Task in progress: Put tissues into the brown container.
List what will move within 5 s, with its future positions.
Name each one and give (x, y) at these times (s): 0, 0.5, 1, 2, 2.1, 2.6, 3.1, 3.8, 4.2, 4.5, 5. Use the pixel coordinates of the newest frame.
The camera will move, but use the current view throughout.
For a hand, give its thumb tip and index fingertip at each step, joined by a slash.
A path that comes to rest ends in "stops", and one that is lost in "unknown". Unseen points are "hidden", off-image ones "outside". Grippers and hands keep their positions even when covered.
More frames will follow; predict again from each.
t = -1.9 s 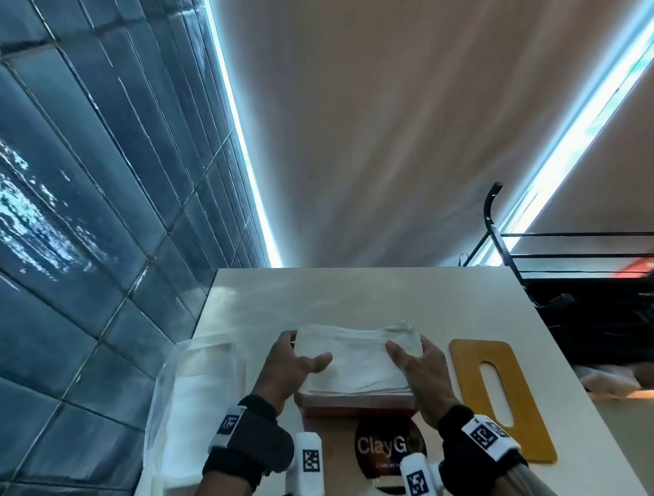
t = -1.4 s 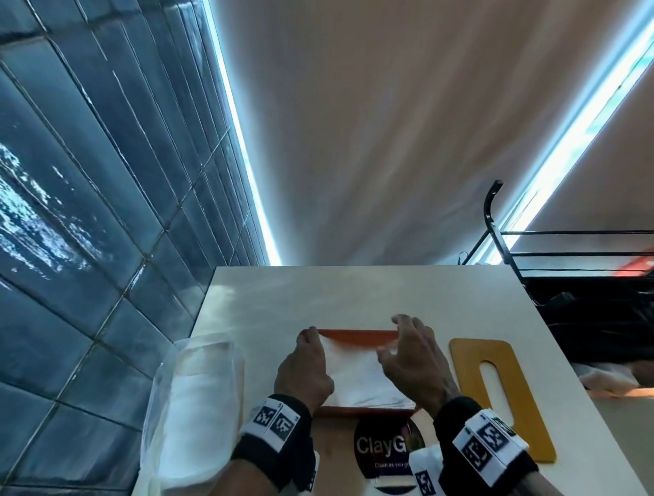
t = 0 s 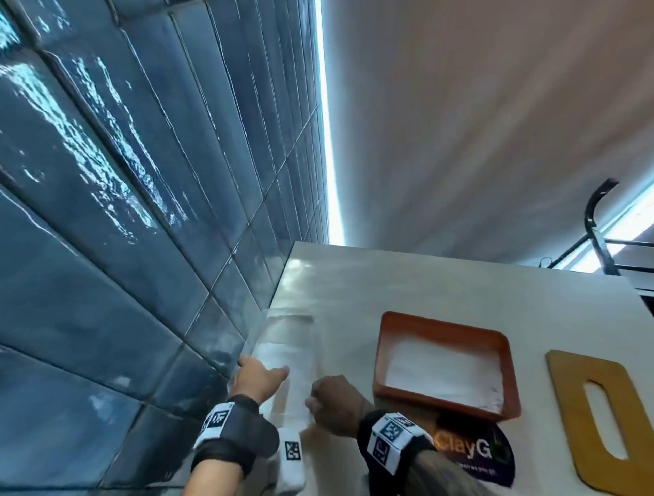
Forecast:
white tissue stack: (283, 376) (287, 370) (284, 364) (293, 365) (294, 366) (298, 364) (370, 351) (499, 350) (487, 354) (487, 366) (488, 363)
left hand: (288, 367)/(245, 365) (296, 369)/(275, 378) (292, 349)/(283, 364) (297, 358)/(292, 378) (292, 360)/(290, 377) (292, 354)/(295, 363) (325, 330)/(331, 327) (424, 336)/(407, 319) (412, 344)/(393, 310) (413, 349)/(405, 328) (414, 375)/(417, 334)
right hand: (311, 397)/(318, 409) (320, 391)/(318, 397) (306, 327)/(289, 366) (308, 344)/(286, 356) (332, 332)/(290, 354) (295, 384)/(293, 366) (379, 372)/(365, 343) (490, 358)/(477, 340) (479, 350)/(487, 338) (476, 365)/(484, 344) (477, 389)/(469, 359)

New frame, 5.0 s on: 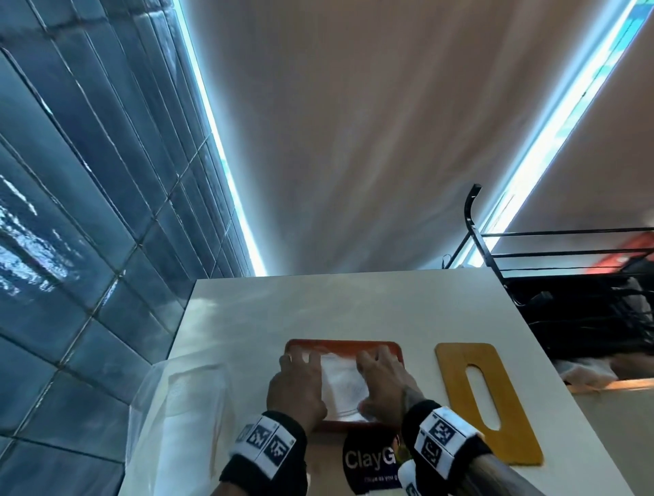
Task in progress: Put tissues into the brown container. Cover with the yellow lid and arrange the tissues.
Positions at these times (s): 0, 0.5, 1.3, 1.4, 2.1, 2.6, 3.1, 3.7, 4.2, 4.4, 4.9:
white tissue stack: (343, 385) (348, 380) (340, 386) (340, 386) (340, 386) (340, 386) (340, 386) (340, 386) (315, 378) (322, 367) (335, 370)
yellow slotted lid: (485, 400) (485, 400) (404, 321) (369, 338) (346, 374) stops
left hand: (313, 402)/(315, 358) (321, 400)/(320, 365) (327, 364)/(312, 313) (330, 378)/(309, 309) (328, 421)/(326, 376) (329, 420)/(327, 377) (335, 422)/(324, 381) (341, 423)/(323, 376) (340, 423)/(321, 372) (340, 422)/(322, 368) (331, 356)/(326, 354)
right hand: (371, 400)/(363, 372) (369, 374)/(370, 351) (401, 371)/(412, 324) (373, 389)/(369, 336) (361, 386)/(363, 343) (382, 363)/(390, 380) (376, 368)/(389, 384) (345, 380)/(343, 380) (345, 375)/(340, 376) (349, 353)/(347, 355) (354, 361)/(357, 356)

